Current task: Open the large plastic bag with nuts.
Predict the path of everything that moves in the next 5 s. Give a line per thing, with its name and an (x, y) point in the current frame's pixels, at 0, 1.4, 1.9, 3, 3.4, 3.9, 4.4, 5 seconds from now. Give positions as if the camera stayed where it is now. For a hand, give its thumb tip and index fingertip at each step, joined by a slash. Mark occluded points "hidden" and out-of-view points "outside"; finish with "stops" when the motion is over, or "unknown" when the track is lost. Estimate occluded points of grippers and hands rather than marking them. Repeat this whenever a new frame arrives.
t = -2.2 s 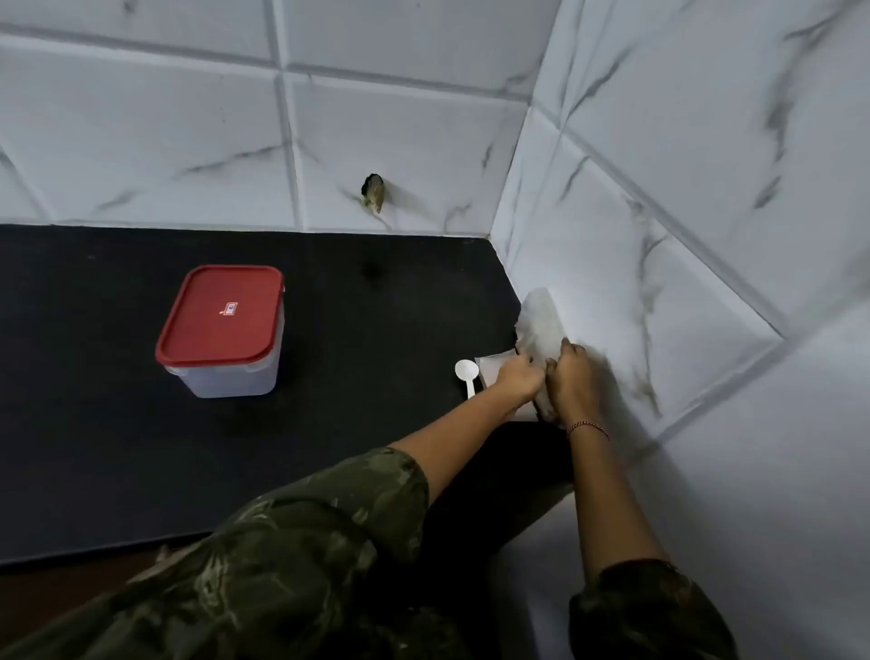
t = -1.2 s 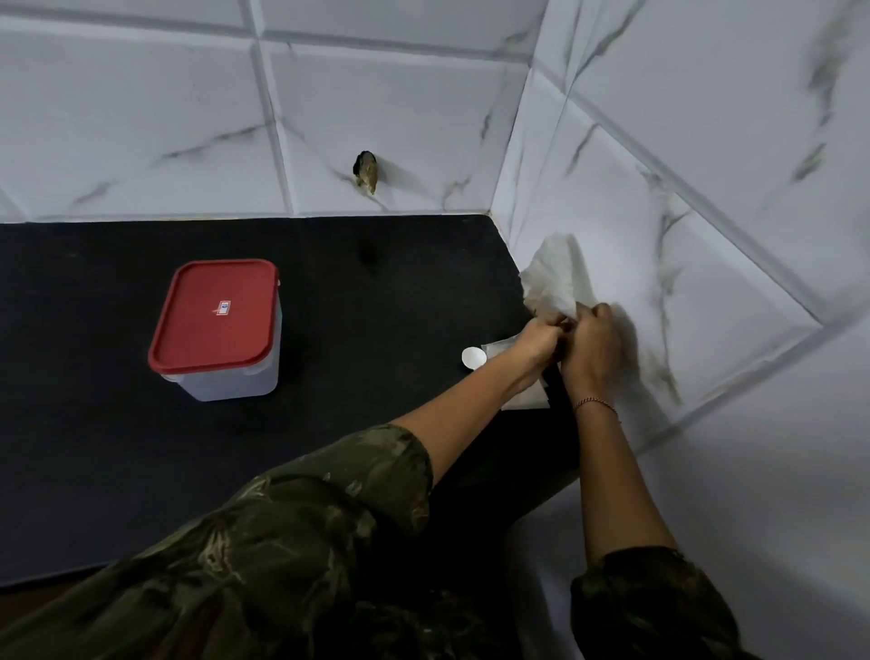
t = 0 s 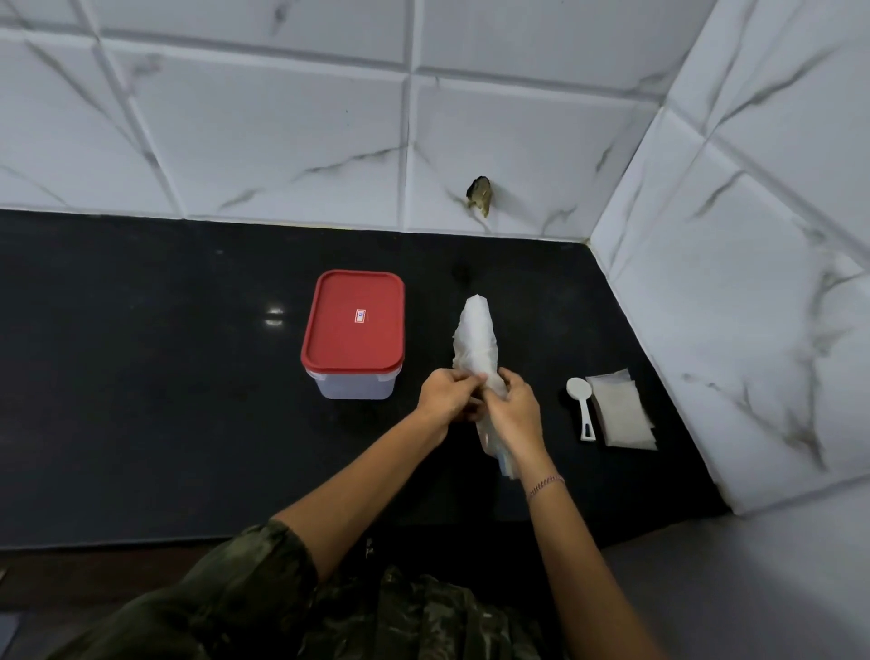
large zip bag of nuts: (480, 367) (490, 383) (483, 393) (534, 413) (519, 426) (516, 421) (524, 428) (517, 409)
left hand: (483, 374)/(485, 382) (491, 363)/(473, 353) (476, 341)/(481, 365) (536, 367)/(555, 375) (523, 380)/(523, 377) (511, 380)/(516, 376) (526, 380)/(529, 388) (465, 398)/(486, 394)
right hand: (483, 376)/(494, 366) (488, 361)/(494, 339) (480, 360)/(481, 334) (550, 365)/(552, 349) (526, 385)/(531, 361) (530, 391)/(534, 372) (524, 394)/(536, 379) (570, 404)/(591, 395)

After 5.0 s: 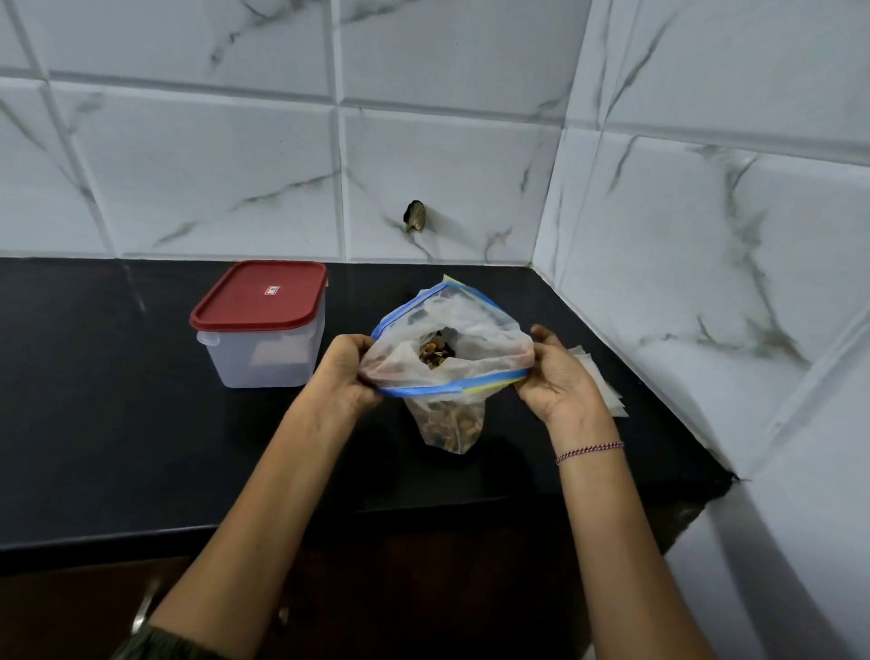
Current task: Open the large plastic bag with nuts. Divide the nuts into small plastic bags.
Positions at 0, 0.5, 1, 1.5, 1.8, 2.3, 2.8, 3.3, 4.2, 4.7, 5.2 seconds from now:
large zip bag of nuts: (447, 362) (440, 358) (443, 355) (452, 374) (455, 379) (438, 374) (444, 380) (443, 387) (449, 378) (461, 363) (450, 378)
left hand: (384, 352)/(407, 341) (440, 359)/(363, 325) (396, 383)/(390, 378) (408, 408)/(420, 385) (400, 391)/(395, 382) (407, 299)/(426, 319) (397, 324)/(410, 324) (417, 325)/(401, 330) (398, 316)/(388, 334) (402, 367)/(407, 375) (400, 402)/(428, 386)
right hand: (511, 356)/(528, 331) (474, 341)/(508, 311) (485, 388)/(476, 378) (483, 383)/(472, 363) (513, 398)/(532, 384) (462, 316)/(449, 266) (471, 331)/(477, 313) (472, 296)/(482, 294) (494, 383)/(491, 369) (495, 391)/(489, 368) (490, 393)/(478, 377)

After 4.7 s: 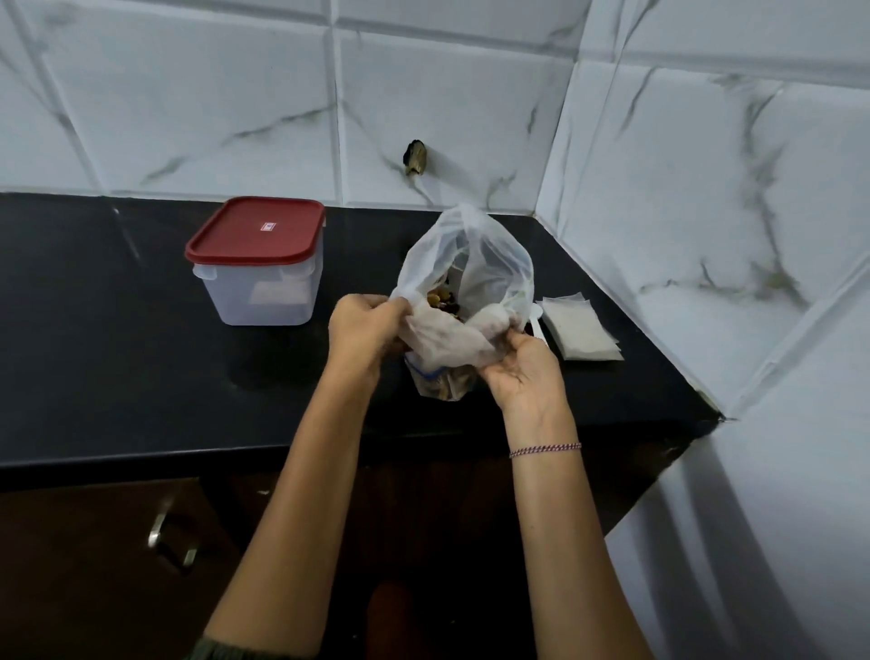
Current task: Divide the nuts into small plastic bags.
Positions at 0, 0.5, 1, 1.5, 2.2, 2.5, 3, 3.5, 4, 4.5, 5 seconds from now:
large zip bag of nuts: (462, 302) (450, 318) (455, 314) (451, 326) (445, 336) (446, 334) (449, 329) (451, 283) (451, 321) (453, 332) (446, 334)
left hand: (403, 304)/(408, 313) (400, 340)/(428, 325) (399, 266)/(344, 244) (422, 269)/(425, 248) (406, 259)/(387, 269) (428, 298)/(368, 312) (421, 327)/(414, 344) (419, 306)/(428, 299) (404, 333)/(406, 341) (408, 271)/(389, 285) (401, 327)/(412, 323)
right hand: (495, 331)/(490, 308) (490, 334)/(478, 319) (517, 280)/(543, 250) (485, 267)/(478, 267) (477, 270)/(471, 276) (472, 293)/(520, 303) (487, 330)/(491, 325) (491, 289)/(488, 277) (497, 345)/(511, 327) (494, 275)/(511, 275) (493, 319)/(503, 296)

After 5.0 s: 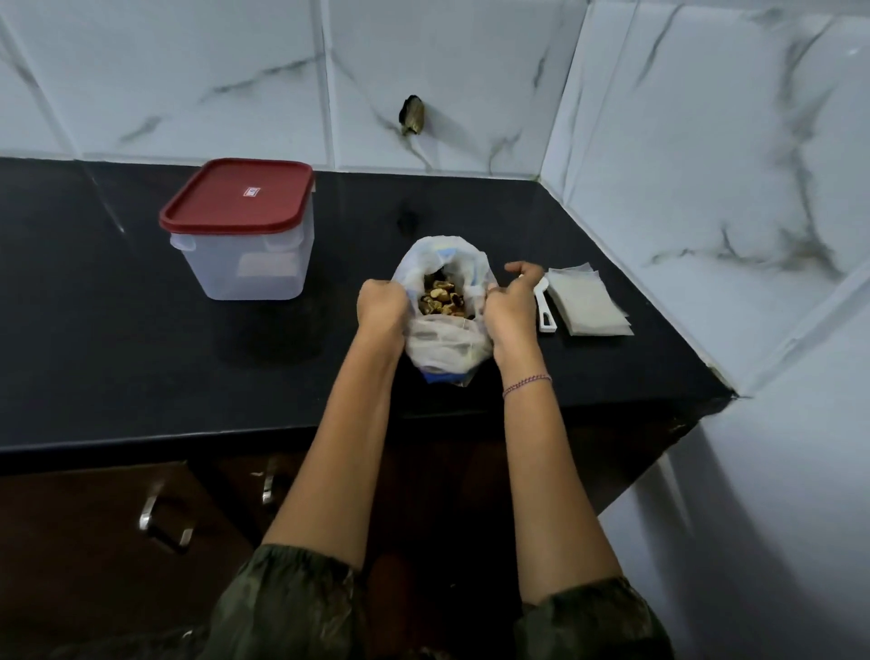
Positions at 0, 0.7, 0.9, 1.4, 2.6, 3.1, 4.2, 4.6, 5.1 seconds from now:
large zip bag of nuts: (446, 308) (459, 317) (459, 324) (463, 333) (472, 318) stops
left hand: (398, 301)/(410, 297) (463, 320)/(429, 257) (450, 354)/(420, 267) (452, 391)/(415, 284) (465, 373)/(437, 268) (462, 373)/(431, 270) (547, 235)/(551, 237) (580, 290)/(578, 289) (596, 285)/(589, 292)
right hand: (496, 291)/(507, 266) (464, 318)/(476, 250) (471, 352)/(477, 268) (483, 384)/(479, 292) (465, 266)/(473, 280) (472, 268)/(465, 253) (585, 242)/(579, 236) (603, 296)/(608, 298) (597, 289)/(615, 271)

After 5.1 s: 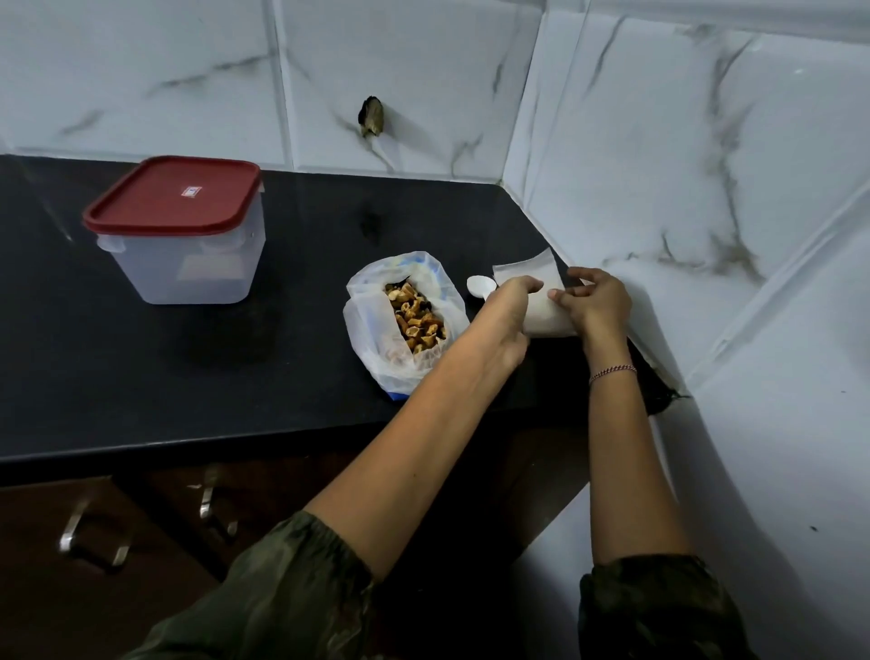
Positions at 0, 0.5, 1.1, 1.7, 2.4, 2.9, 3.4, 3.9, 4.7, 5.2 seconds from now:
small clear plastic bag: (533, 283) (540, 274) (504, 233) (372, 259) (315, 279) (316, 268) (317, 285) (311, 289) (318, 303) (322, 304)
white plastic measuring spoon: (481, 287) (481, 287) (481, 287) (481, 287) (481, 287) (481, 287) (481, 287) (481, 287) (477, 289) (422, 287)
left hand: (542, 288)/(537, 295) (551, 290)/(550, 297) (456, 220)/(425, 200) (344, 255)/(339, 256) (304, 275)/(307, 269) (293, 269)/(293, 253) (355, 348)/(320, 230) (352, 304)/(335, 270) (355, 322)/(346, 284) (368, 324)/(348, 284)
right hand: (548, 293)/(566, 274) (579, 281)/(579, 260) (514, 244)/(520, 218) (398, 219)/(412, 238) (323, 267)/(306, 264) (316, 294)/(338, 280) (336, 290)/(306, 271) (306, 327)/(313, 301) (481, 305)/(484, 298) (443, 282)/(441, 274)

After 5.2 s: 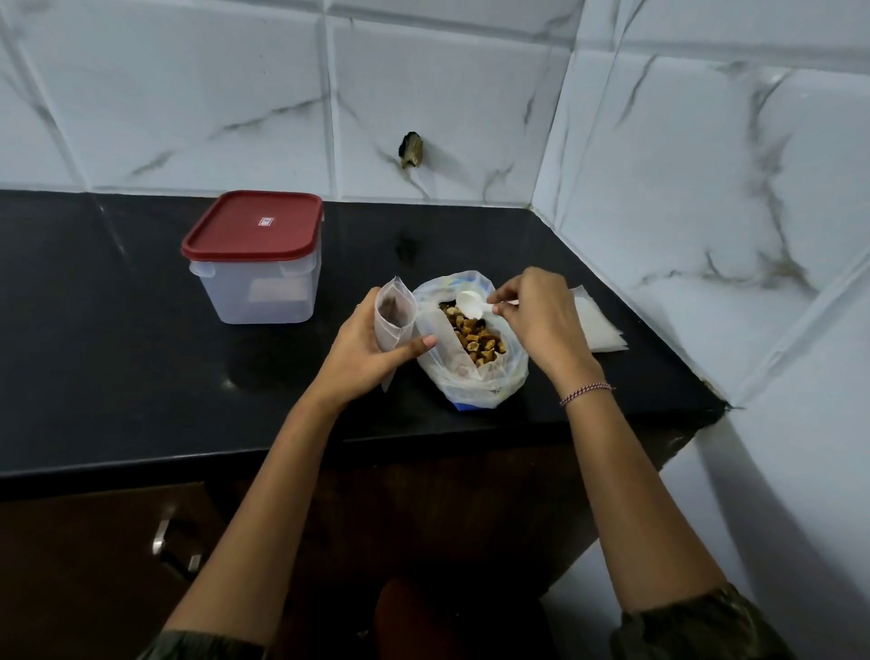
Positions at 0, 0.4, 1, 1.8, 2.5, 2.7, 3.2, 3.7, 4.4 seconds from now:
small clear plastic bag: (394, 321) (409, 326) (421, 336) (426, 337) (415, 292) (411, 300) (401, 300) (404, 300) (412, 311)
white plastic measuring spoon: (480, 305) (475, 308) (460, 304) (482, 307) (470, 255) (440, 259) (416, 278) (419, 277) (483, 317)
left hand: (437, 339)/(416, 303) (440, 351)/(426, 304) (452, 363)/(428, 326) (458, 363)/(430, 335) (447, 311)/(419, 276) (442, 313)/(417, 277) (433, 307)/(408, 280) (434, 308)/(409, 279) (439, 319)/(425, 288)
right hand: (498, 300)/(494, 293) (498, 305)/(488, 294) (481, 294)/(470, 291) (504, 295)/(497, 296) (491, 266)/(487, 260) (465, 268)/(461, 263) (439, 281)/(438, 264) (442, 285)/(441, 272) (497, 306)/(499, 309)

